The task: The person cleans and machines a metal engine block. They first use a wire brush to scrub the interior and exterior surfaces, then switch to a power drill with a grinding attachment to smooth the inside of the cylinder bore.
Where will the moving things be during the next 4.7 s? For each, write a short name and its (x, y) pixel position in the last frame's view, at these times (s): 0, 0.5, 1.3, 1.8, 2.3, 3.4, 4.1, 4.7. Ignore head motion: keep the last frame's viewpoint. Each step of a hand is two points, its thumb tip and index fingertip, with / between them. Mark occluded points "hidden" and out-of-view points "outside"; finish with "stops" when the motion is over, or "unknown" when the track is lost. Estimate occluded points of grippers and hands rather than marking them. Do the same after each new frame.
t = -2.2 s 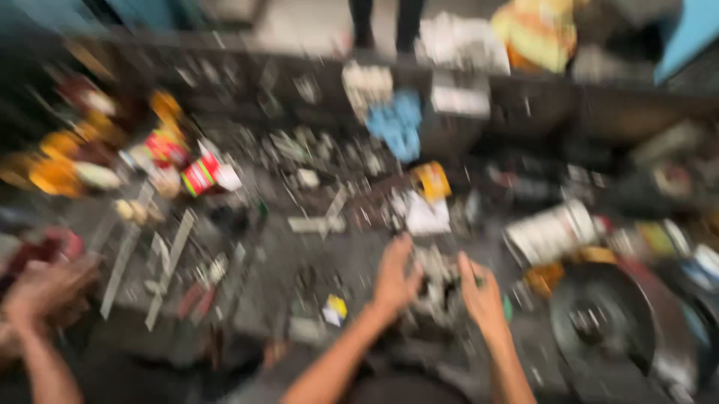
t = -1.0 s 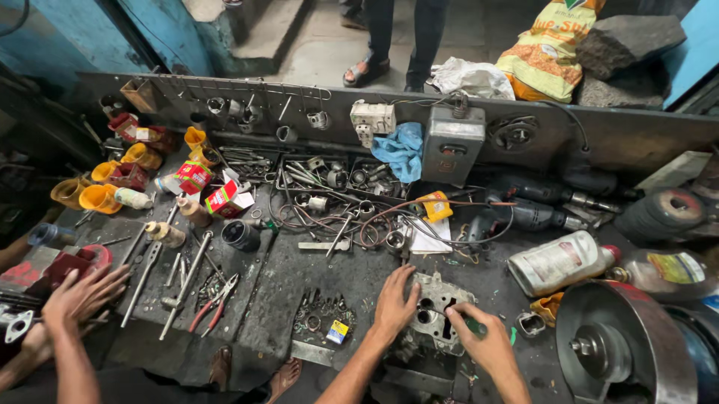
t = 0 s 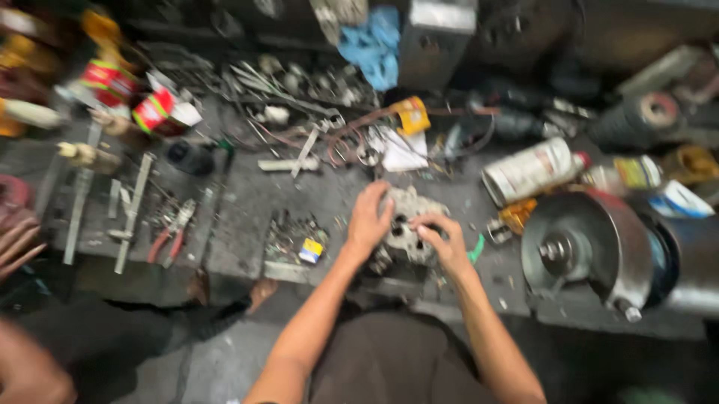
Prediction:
finned metal engine cylinder head: (411, 222) (409, 228) (412, 228) (408, 225) (396, 222) (420, 228) (441, 233) (385, 215)
green-handled screwdriver: (429, 228) (435, 217) (430, 240) (429, 244) (417, 250) (506, 258) (562, 269) (517, 240)
left hand: (391, 202)/(386, 186) (380, 201)/(386, 188) (380, 201)/(386, 188) (377, 200)/(383, 187) (368, 201)/(373, 187) (426, 188)/(415, 186) (434, 246)/(435, 239) (369, 199)/(368, 187)
right hand: (420, 227)/(414, 225) (467, 200)/(464, 219) (462, 237)/(447, 247) (425, 243)/(419, 243) (429, 244)/(414, 247) (510, 253)/(505, 253) (593, 269)/(583, 263) (559, 252)/(505, 249)

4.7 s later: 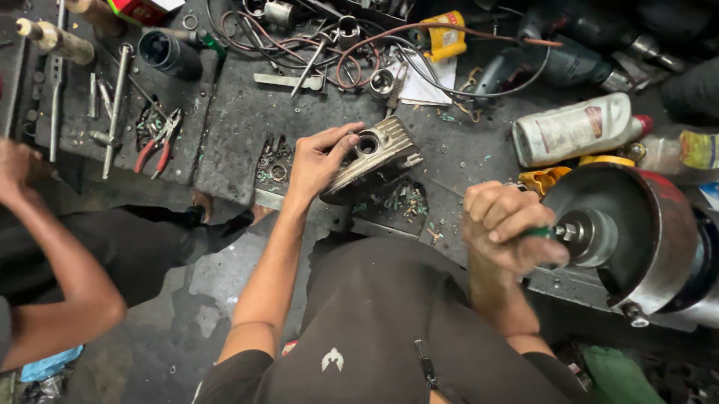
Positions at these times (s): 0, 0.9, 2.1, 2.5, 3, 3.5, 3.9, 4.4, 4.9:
finned metal engine cylinder head: (372, 160) (380, 147) (350, 166) (347, 169) (357, 173) (359, 185) (364, 193) (362, 186) (369, 186)
green-handled screwdriver: (519, 230) (486, 186) (386, 161) (370, 171) (419, 173) (389, 184) (407, 163) (420, 160) (440, 150)
left hand: (356, 139)/(357, 123) (364, 125)/(362, 118) (325, 151)/(325, 152) (328, 156)/(326, 156) (329, 164)/(329, 164) (339, 182)/(337, 179) (341, 187)/(338, 182) (332, 184)/(334, 178) (343, 183)/(341, 176)
right hand: (569, 260)/(501, 237) (541, 199)/(486, 199) (437, 153)/(415, 171) (418, 168)/(400, 184) (453, 167)/(424, 190) (421, 166)/(414, 190) (419, 144)/(422, 172) (449, 126)/(443, 155) (469, 128)/(458, 156)

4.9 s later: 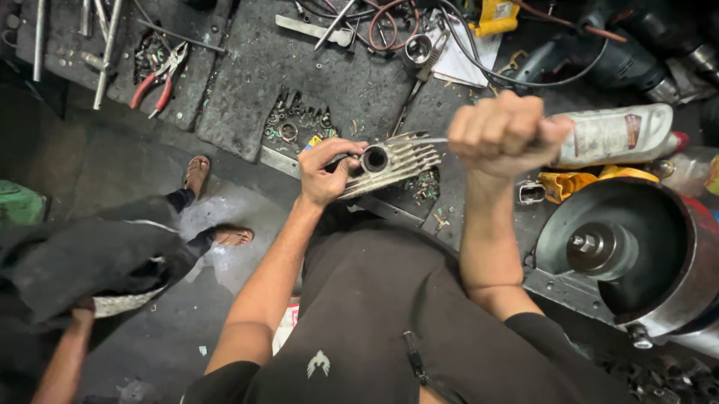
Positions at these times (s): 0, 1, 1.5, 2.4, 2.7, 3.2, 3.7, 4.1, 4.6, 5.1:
finned metal engine cylinder head: (388, 165) (393, 170) (391, 156) (408, 143) (413, 143) (442, 162) (438, 158) (442, 165) (454, 159) (510, 161)
green-handled screwdriver: (483, 139) (494, 158) (518, 174) (484, 182) (455, 166) (519, 159) (495, 179) (513, 196) (494, 206) (565, 214)
left hand: (360, 156)/(358, 149) (363, 164)/(361, 157) (360, 145)/(360, 139) (389, 122)/(379, 121) (402, 124)/(389, 108) (443, 179)/(448, 83) (442, 173)/(426, 100) (445, 179)/(426, 103) (459, 189)/(419, 103) (488, 174)/(509, 83)
right hand: (527, 121)/(500, 149) (521, 150)/(498, 170) (585, 176)/(536, 188) (565, 259)/(513, 219) (512, 190)/(475, 187) (593, 173)/(535, 180) (554, 197)/(517, 213) (549, 227)/(531, 224) (492, 229)/(494, 228) (594, 259)/(565, 256)

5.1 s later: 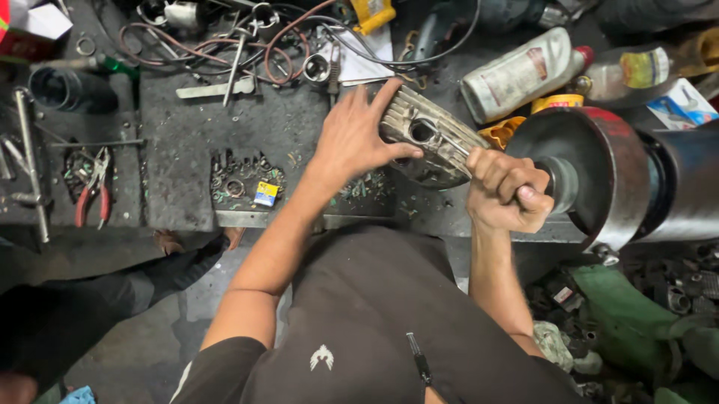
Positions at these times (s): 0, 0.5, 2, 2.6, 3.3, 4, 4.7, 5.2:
finned metal engine cylinder head: (430, 137) (413, 147) (357, 172) (367, 174) (385, 183) (380, 183) (381, 184) (377, 176)
green-handled screwdriver: (492, 168) (520, 199) (416, 185) (417, 203) (442, 216) (434, 215) (444, 232) (428, 235)
left hand: (417, 155)/(396, 68) (405, 166)/(378, 112) (358, 187)/(326, 159) (349, 179)/(334, 163) (355, 183)/(353, 170) (360, 190)/(353, 175) (406, 223)/(425, 206) (389, 218)/(408, 210)
right hand: (530, 201)/(510, 206) (561, 224)/(528, 228) (468, 179)/(446, 190) (475, 208)/(450, 210) (509, 219)/(475, 221) (481, 222)/(461, 230) (494, 231)/(467, 232) (483, 240)/(459, 240)

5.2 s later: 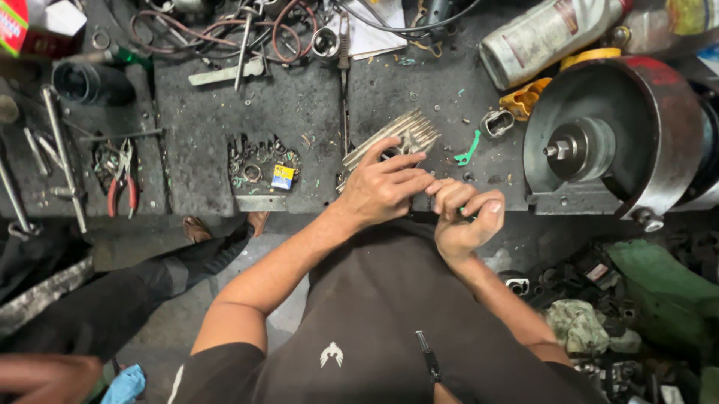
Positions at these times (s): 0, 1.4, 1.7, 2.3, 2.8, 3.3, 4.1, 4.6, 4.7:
finned metal engine cylinder head: (395, 144) (394, 145) (391, 148) (389, 166) (393, 156) (396, 157) stops
green-handled screwdriver: (452, 202) (446, 200) (431, 189) (453, 156) (449, 154) (465, 119) (478, 64) (497, 112) (495, 111)
left hand: (409, 188)/(429, 178) (400, 163)/(385, 148) (403, 165)/(384, 149) (406, 181)/(374, 146) (402, 179)/(361, 135) (404, 181)/(370, 142) (410, 181)/(395, 157) (408, 182)/(390, 161) (408, 180)/(388, 160)
right hand: (512, 204)/(486, 206) (439, 207)/(441, 191) (432, 198)/(435, 181) (450, 175)/(439, 148) (450, 165)/(442, 144) (459, 138)/(463, 86) (480, 104)/(488, 74) (501, 86)/(494, 74) (506, 85)/(493, 77)

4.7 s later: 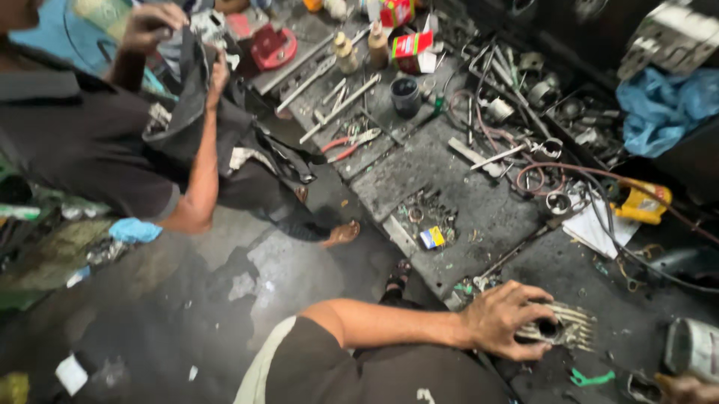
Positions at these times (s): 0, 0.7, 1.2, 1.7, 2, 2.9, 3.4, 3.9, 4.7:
finned metal engine cylinder head: (550, 327) (558, 328) (559, 329) (558, 329) (560, 331) (576, 322) (577, 326) (579, 320) (575, 301)
green-handled screwdriver: (657, 386) (620, 387) (595, 375) (588, 370) (600, 368) (615, 362) (626, 387) (655, 381) (627, 346)
left hand: (544, 347)/(547, 318) (551, 355)/(552, 308) (550, 353)/(550, 311) (550, 352)/(552, 315) (549, 352)/(555, 318) (557, 342)/(576, 296) (567, 347)/(578, 283) (570, 342)/(583, 286) (564, 322)/(577, 260)
right hand: (691, 379)/(682, 361) (661, 401)/(619, 399) (644, 385)/(604, 392) (612, 377)/(590, 389) (628, 387)/(605, 395) (633, 375)/(612, 384) (658, 400)/outside outside (665, 365)/(626, 372)

